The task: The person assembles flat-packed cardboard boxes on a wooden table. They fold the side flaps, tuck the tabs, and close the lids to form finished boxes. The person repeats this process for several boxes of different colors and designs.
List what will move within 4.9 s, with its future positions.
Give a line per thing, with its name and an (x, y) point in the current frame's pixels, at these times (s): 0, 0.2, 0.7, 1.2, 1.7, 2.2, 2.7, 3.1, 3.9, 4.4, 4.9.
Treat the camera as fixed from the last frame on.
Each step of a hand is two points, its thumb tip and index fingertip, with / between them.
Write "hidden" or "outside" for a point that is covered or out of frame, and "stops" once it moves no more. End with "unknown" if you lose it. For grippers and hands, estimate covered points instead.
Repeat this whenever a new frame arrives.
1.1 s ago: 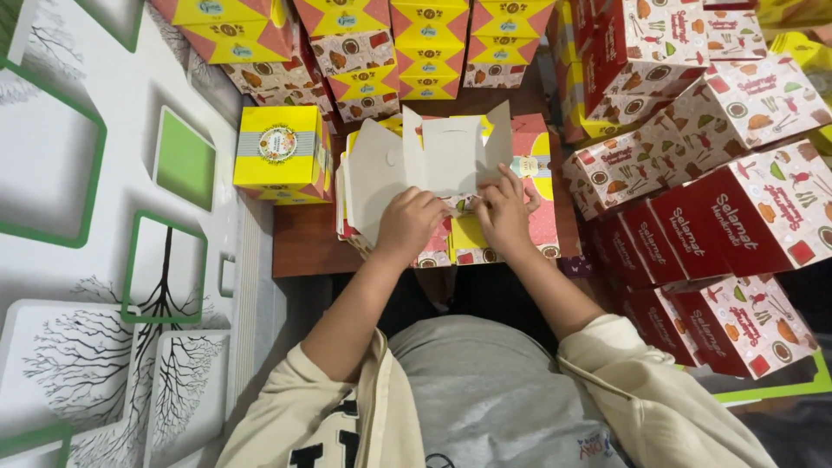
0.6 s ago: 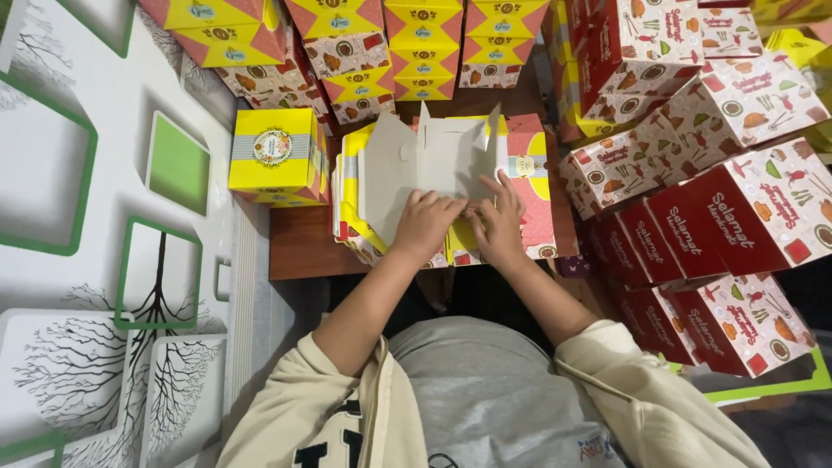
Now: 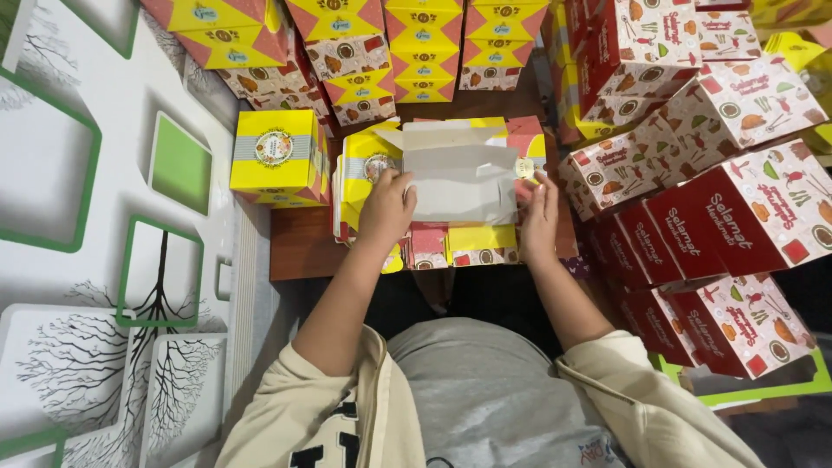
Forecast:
red and white food-print cardboard box: (459, 179) (463, 175) (443, 170) stops
left hand: (411, 187)/(413, 174) (408, 175)/(407, 144) (452, 248)/(450, 224) (402, 232)/(404, 235) (425, 228)/(429, 227) (426, 220)/(425, 213) (425, 224)/(429, 215) (422, 222)/(432, 220) (417, 204)/(419, 201) (424, 208)/(425, 205) (436, 221)/(440, 218)
right hand: (542, 189)/(539, 173) (519, 198)/(508, 188) (485, 214)/(478, 215) (461, 203)/(470, 205) (447, 206)/(451, 200) (497, 201)/(492, 198) (483, 205)/(477, 205) (462, 207)/(458, 206) (457, 217)/(455, 218) stops

